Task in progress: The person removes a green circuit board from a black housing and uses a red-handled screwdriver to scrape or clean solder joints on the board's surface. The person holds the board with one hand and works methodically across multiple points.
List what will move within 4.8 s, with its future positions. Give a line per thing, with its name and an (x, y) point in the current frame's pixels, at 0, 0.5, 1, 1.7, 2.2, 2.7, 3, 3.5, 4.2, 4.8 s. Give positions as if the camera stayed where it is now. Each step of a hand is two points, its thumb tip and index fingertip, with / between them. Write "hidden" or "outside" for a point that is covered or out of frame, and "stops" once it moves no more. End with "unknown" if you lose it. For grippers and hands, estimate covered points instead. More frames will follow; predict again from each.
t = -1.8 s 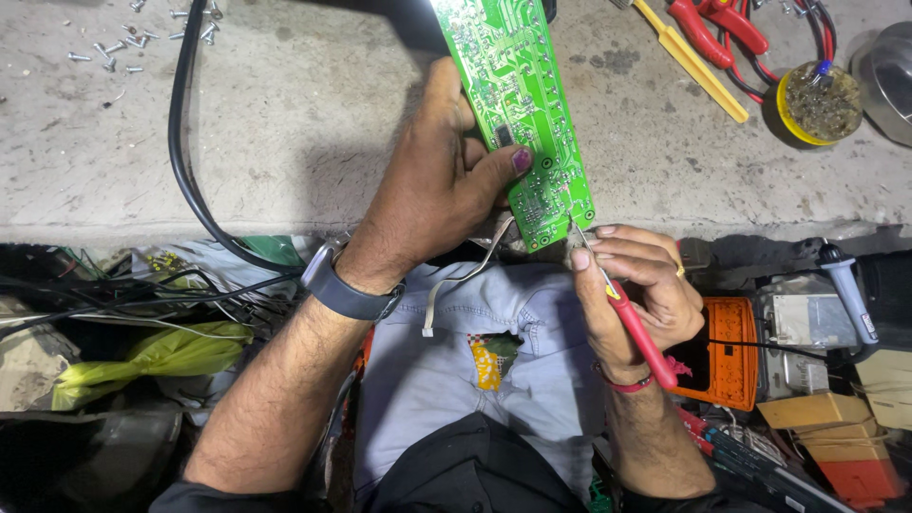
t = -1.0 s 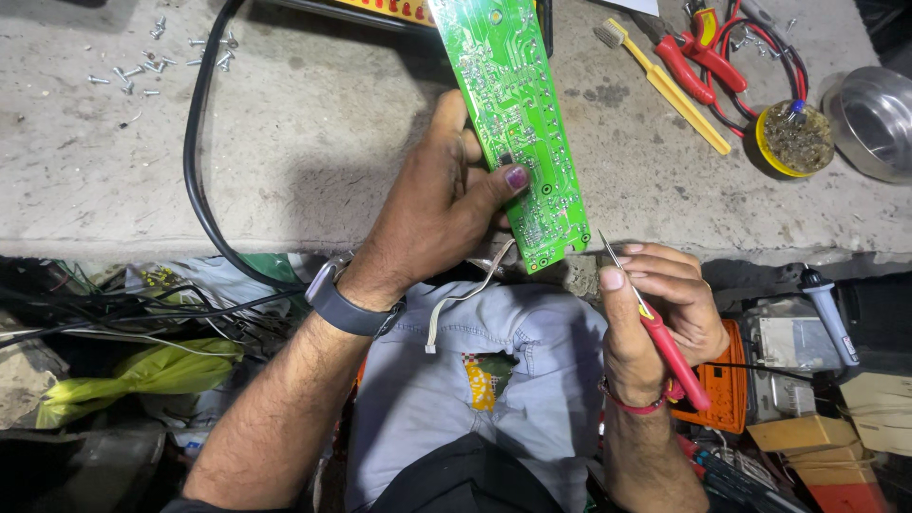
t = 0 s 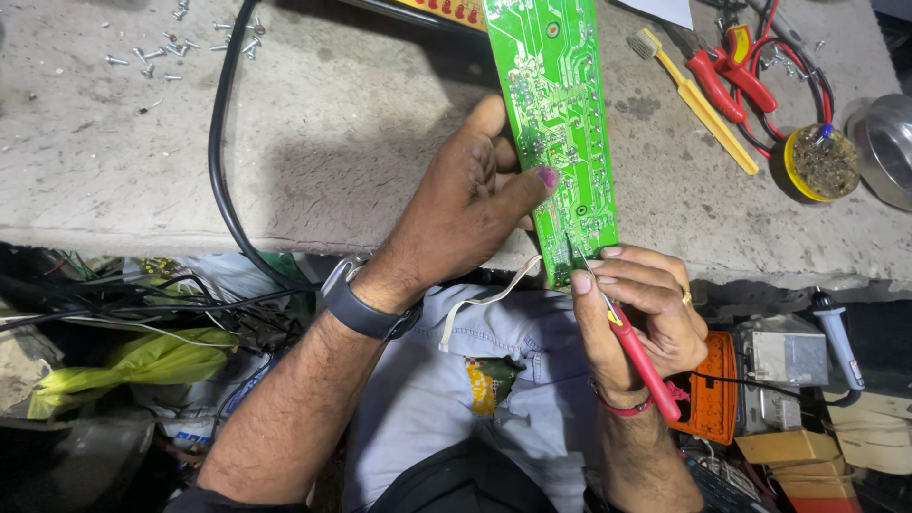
green circuit board: (557, 117) (547, 118) (545, 120) (543, 118) (541, 117) (540, 117) (531, 107) (532, 113) stops
red-handled screwdriver: (627, 336) (613, 326) (612, 323) (625, 313) (618, 319) (613, 320) (630, 314) (628, 302) (636, 289) (618, 295)
left hand: (555, 167)/(553, 118) (542, 148)/(554, 130) (543, 152)/(555, 131) (542, 152)/(557, 136) (542, 149)/(555, 131) (540, 150)/(552, 129) (527, 134)/(553, 138) (523, 137)/(550, 150) (525, 142)/(554, 150) (518, 137)/(548, 144)
right hand: (581, 272)/(605, 284) (566, 256)/(590, 270) (563, 250)/(587, 263) (567, 252)/(589, 259) (561, 254)/(587, 266) (562, 255)/(586, 267) (574, 260)/(600, 266) (571, 239)/(598, 250) (571, 227)/(596, 233) (564, 232)/(587, 245)

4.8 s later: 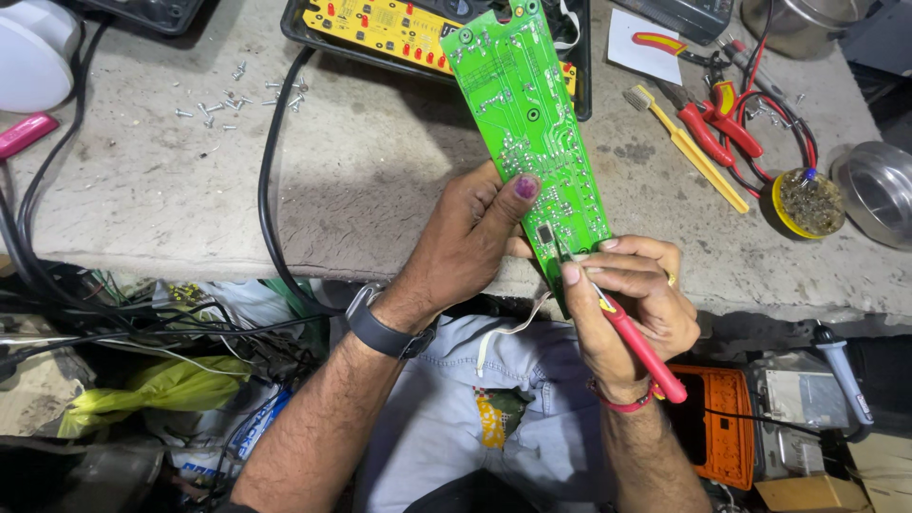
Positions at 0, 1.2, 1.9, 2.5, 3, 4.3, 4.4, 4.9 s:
green circuit board: (536, 161) (542, 157) (549, 187) (557, 181) (564, 203) (575, 227) stops
red-handled screwdriver: (623, 323) (627, 314) (651, 297) (824, 270) (606, 324) (595, 362) (613, 359) (601, 363)
left hand: (529, 180)/(555, 186) (534, 211)/(554, 164) (547, 179)/(556, 177) (508, 172)/(484, 145) (502, 223)/(487, 190) (522, 300)/(506, 204) stops
right hand: (571, 265)/(593, 277) (570, 250)/(595, 260) (583, 249)/(605, 258) (708, 199)/(726, 208) (571, 260)/(592, 270) (562, 300)/(583, 315) stops

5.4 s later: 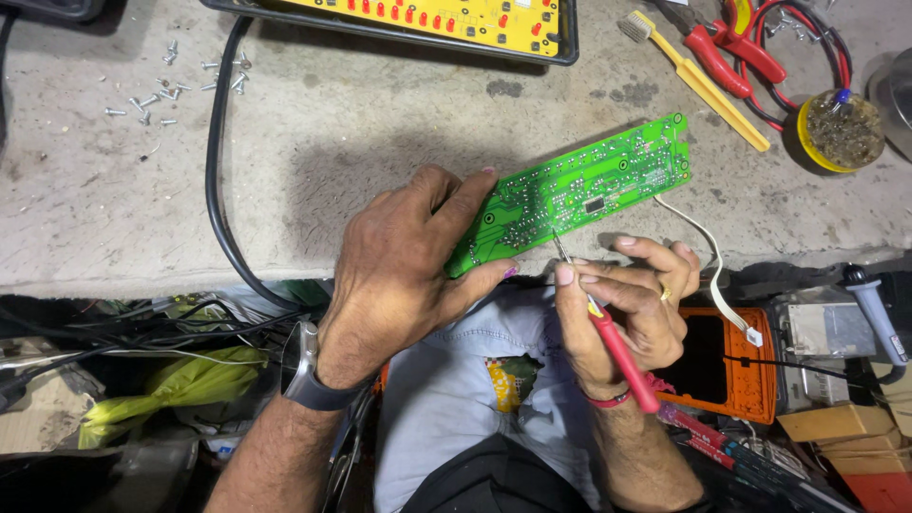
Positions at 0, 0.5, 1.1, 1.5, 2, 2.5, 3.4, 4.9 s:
red-handled screwdriver: (607, 329) (624, 321) (599, 333) (604, 332) (600, 330) (611, 323) (605, 333) (599, 326)
left hand: (510, 276)/(490, 174) (510, 274)/(492, 173) (511, 276)/(492, 172) (512, 275)/(491, 172) (512, 276)/(490, 172) (512, 276)/(491, 172) (485, 276)/(480, 168) (485, 280)/(477, 183)
right hand: (568, 263)/(586, 280) (572, 258)/(592, 277) (561, 269)/(583, 287) (557, 272)/(582, 290) (557, 265)/(579, 282) (565, 260)/(586, 276) (559, 271)/(581, 287) (545, 261)/(565, 280)

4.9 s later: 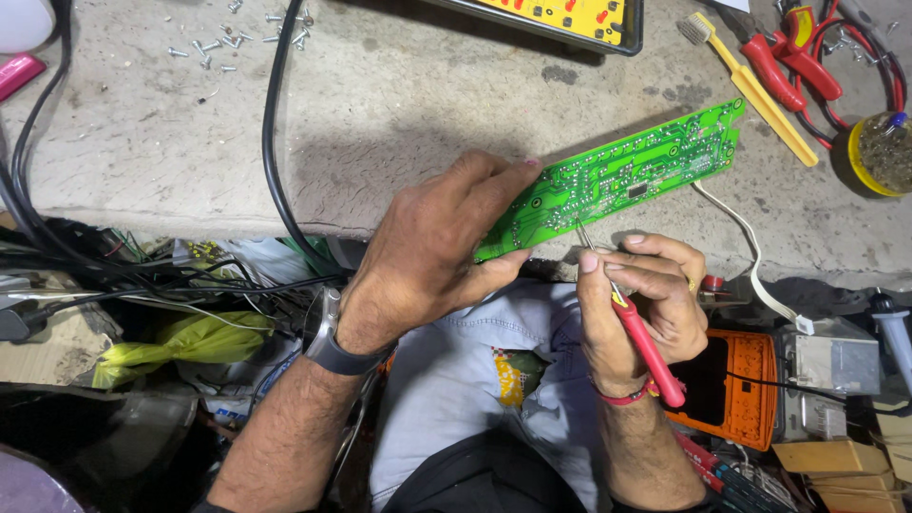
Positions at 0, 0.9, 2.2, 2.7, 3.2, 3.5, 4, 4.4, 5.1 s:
red-handled screwdriver: (631, 321) (622, 323) (613, 318) (615, 320) (622, 315) (622, 314) (624, 315) (621, 320) (620, 322)

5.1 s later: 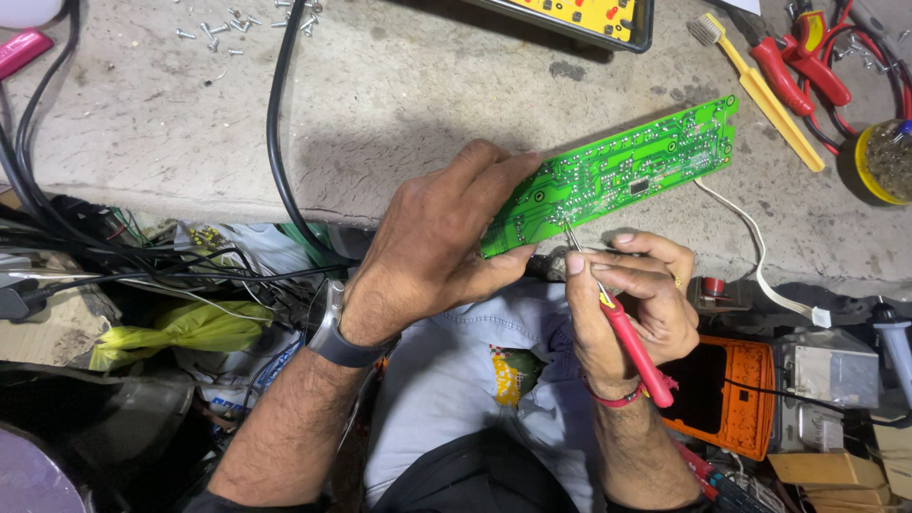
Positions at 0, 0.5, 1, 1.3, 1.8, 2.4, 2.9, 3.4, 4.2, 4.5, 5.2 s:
green circuit board: (610, 174) (610, 175) (610, 174) (609, 175) (609, 176) (611, 176) (611, 175) (613, 175) (582, 181) (574, 136) (586, 135)
red-handled screwdriver: (618, 321) (619, 325) (621, 322) (617, 330) (615, 333) (623, 327) (631, 319) (625, 320) (628, 317) (597, 327) (590, 323)
left hand: (532, 256)/(535, 158) (531, 250)/(538, 155) (530, 246)/(535, 153) (531, 250)/(536, 153) (531, 247)/(534, 152) (532, 250)/(536, 154) (531, 249)/(535, 154) (533, 254)/(539, 157) (486, 266)/(477, 131) (516, 247)/(480, 139) (497, 263)/(479, 147)
right hand: (577, 254)/(599, 272) (578, 258)/(602, 277) (574, 260)/(598, 277) (573, 264)/(595, 282) (573, 264)/(596, 281) (582, 259)/(605, 278) (584, 255)/(608, 272) (578, 254)/(602, 273) (574, 255)/(598, 275) (548, 261)/(571, 277) (539, 261)/(563, 277)

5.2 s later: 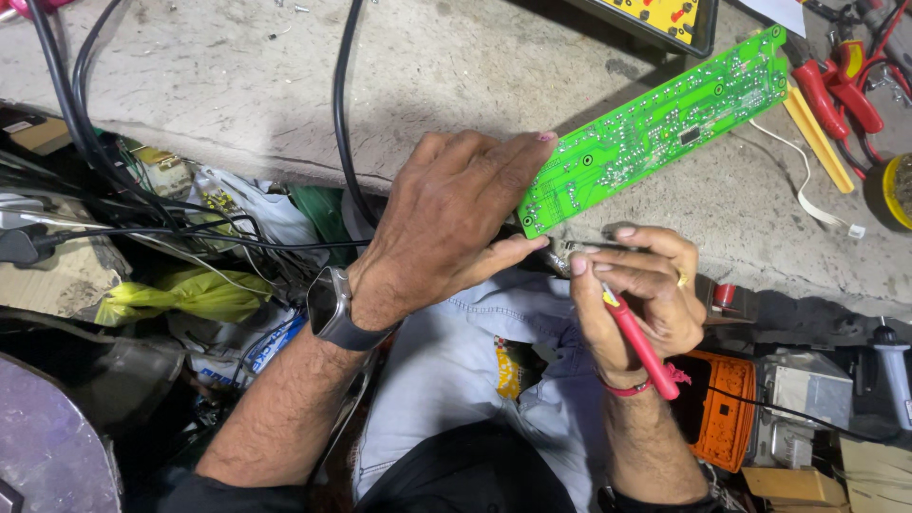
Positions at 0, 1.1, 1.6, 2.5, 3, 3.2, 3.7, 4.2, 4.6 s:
red-handled screwdriver: (624, 318) (613, 324) (614, 323) (616, 323) (601, 327) (622, 316) (614, 324) (619, 317) (596, 328)
right hand: (577, 254)/(601, 271) (570, 260)/(594, 276) (572, 260)/(595, 275) (561, 265)/(585, 281) (557, 269)/(582, 284) (568, 259)/(590, 277) (563, 266)/(584, 282) (566, 262)/(589, 279) (554, 273)/(579, 289)

